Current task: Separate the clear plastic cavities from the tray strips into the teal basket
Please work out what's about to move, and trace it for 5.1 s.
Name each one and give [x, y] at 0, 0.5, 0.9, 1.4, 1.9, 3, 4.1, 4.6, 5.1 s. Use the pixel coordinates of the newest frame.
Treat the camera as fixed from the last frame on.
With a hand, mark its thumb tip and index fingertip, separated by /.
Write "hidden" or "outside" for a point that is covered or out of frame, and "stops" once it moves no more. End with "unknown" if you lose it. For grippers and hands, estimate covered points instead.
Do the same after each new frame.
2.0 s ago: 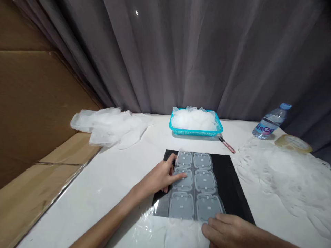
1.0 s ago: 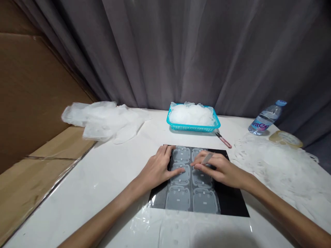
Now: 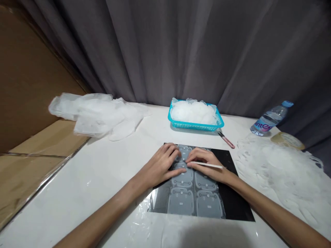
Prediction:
white craft knife: [206, 165] [208, 164] [207, 166] [206, 169] [207, 178] [230, 135] [234, 155] [233, 147] [230, 146]
clear plastic cavity: [184, 153] [184, 153] [184, 153] [184, 153] [184, 153] [194, 139] [189, 162] stops
left hand: [186, 170]/[182, 159] [185, 170]/[183, 156] [187, 169]/[185, 155] [188, 169]/[186, 154] [187, 169]/[185, 154] [180, 168]/[183, 145] [189, 157]/[187, 160] [182, 149]/[189, 162] [183, 156]/[190, 161]
right hand: [189, 164]/[189, 165] [188, 166]/[190, 166] [190, 165]/[189, 165] [191, 167]/[189, 167] [192, 169]/[189, 171] [207, 133]/[203, 135] [199, 155]/[203, 161] [198, 154]/[204, 160] [198, 150]/[202, 157]

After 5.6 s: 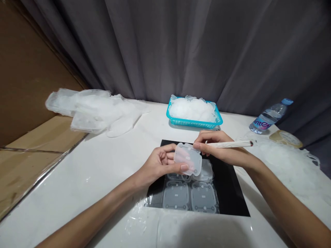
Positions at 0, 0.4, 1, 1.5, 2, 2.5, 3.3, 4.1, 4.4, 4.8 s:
white craft knife: [227, 145] [231, 146] [228, 150] [228, 149] [220, 174] [226, 164] [196, 176] stops
pink-handled metal snips: [218, 128] [218, 128] [218, 128] [218, 128] [218, 128] [218, 128] [218, 128] [221, 137] [218, 139] [201, 148]
clear plastic cavity: [188, 159] [184, 154] [183, 158] [184, 158] [181, 152] [180, 166] [182, 167] [178, 165] stops
left hand: [188, 168]/[189, 157] [187, 162]/[185, 151] [187, 165]/[176, 159] [177, 147]/[176, 159] [180, 144]/[182, 151] [196, 185]/[190, 155] [187, 170]/[188, 162] [184, 169]/[186, 160] [184, 167]/[185, 156] [180, 166]/[187, 158]
right hand: [194, 145]/[196, 152] [196, 145]/[198, 150] [193, 155]/[201, 162] [193, 153]/[200, 159] [196, 159]/[195, 152] [195, 159]/[194, 160] [207, 151]/[202, 149] [225, 140]/[226, 139] [225, 140]/[222, 141] [205, 151]/[200, 151]

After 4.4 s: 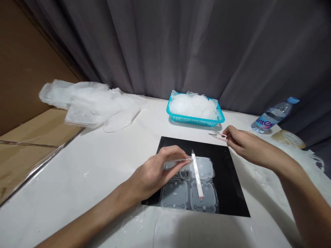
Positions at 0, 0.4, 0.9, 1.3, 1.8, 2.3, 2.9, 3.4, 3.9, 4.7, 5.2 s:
pink-handled metal snips: [220, 137] [205, 147] [198, 151] [195, 153] [193, 153] [191, 153] [196, 150] [216, 134] [215, 136] [195, 153] [191, 154]
clear plastic cavity: [177, 163] [176, 161] [183, 159] [184, 159] [184, 159] [184, 159] [183, 158] [178, 159] [172, 161] [176, 162] [179, 161]
left hand: [183, 166]/[185, 154] [179, 165]/[187, 156] [177, 165]/[188, 160] [177, 166]/[187, 161] [177, 167]/[186, 165] [177, 166]/[188, 161] [177, 167]/[188, 159] [179, 164]/[187, 159] [181, 165]/[186, 154] [179, 166]/[188, 156] [179, 166]/[189, 157]
right hand: [226, 138]/[223, 139] [207, 149]/[201, 150] [203, 155]/[192, 146] [200, 158]/[187, 150] [200, 157]/[188, 149] [201, 158]/[188, 150] [204, 152]/[192, 147] [214, 135]/[210, 134] [213, 136]/[213, 138] [202, 159]/[190, 148] [200, 159]/[188, 151]

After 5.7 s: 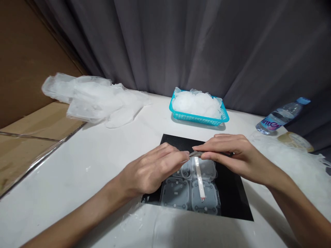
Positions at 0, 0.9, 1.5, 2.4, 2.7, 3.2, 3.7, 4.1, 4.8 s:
pink-handled metal snips: [200, 154] [200, 154] [201, 153] [199, 154] [199, 154] [200, 153] [208, 148] [208, 163] [219, 136]
left hand: [179, 165]/[191, 156] [178, 167]/[192, 158] [179, 167]/[192, 157] [180, 170]/[194, 162] [181, 169]/[193, 164] [180, 169]/[194, 164] [180, 167]/[193, 160] [183, 165]/[191, 156] [186, 168]/[196, 160]
right hand: [204, 158]/[191, 148] [204, 158]/[192, 151] [208, 157]/[195, 150] [204, 159]/[192, 150] [204, 159]/[193, 152] [206, 158]/[193, 151] [208, 152]/[198, 145] [205, 179]/[189, 157] [220, 134]/[222, 136]

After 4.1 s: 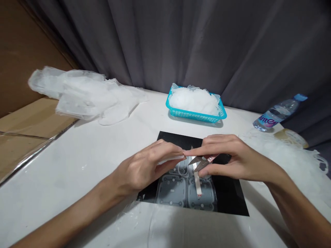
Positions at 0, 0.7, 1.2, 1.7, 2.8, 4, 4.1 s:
pink-handled metal snips: [204, 161] [216, 133] [215, 134] [206, 156] [205, 153] [209, 146] [209, 145]
clear plastic cavity: [173, 158] [177, 160] [179, 162] [179, 162] [179, 170] [172, 170] [173, 168]
left hand: [179, 163]/[186, 154] [182, 166]/[191, 158] [171, 169]/[190, 159] [169, 172]/[181, 165] [189, 166]/[186, 153] [189, 168]/[188, 153] [189, 167]/[188, 153]
right hand: [200, 177]/[184, 155] [217, 132]/[219, 134] [215, 133]/[218, 136] [190, 164]/[192, 161] [198, 158]/[194, 157] [204, 159]/[193, 145] [205, 158]/[193, 144]

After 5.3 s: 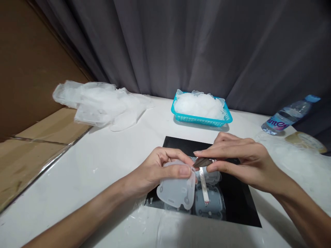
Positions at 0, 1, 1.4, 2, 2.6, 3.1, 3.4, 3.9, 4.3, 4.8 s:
left hand: [193, 172]/[190, 174] [194, 171]/[193, 172] [194, 171]/[195, 168] [192, 173]/[194, 170] [193, 174]/[195, 171] [194, 175]/[195, 171] [195, 174]/[195, 172] [194, 176]/[196, 172] stops

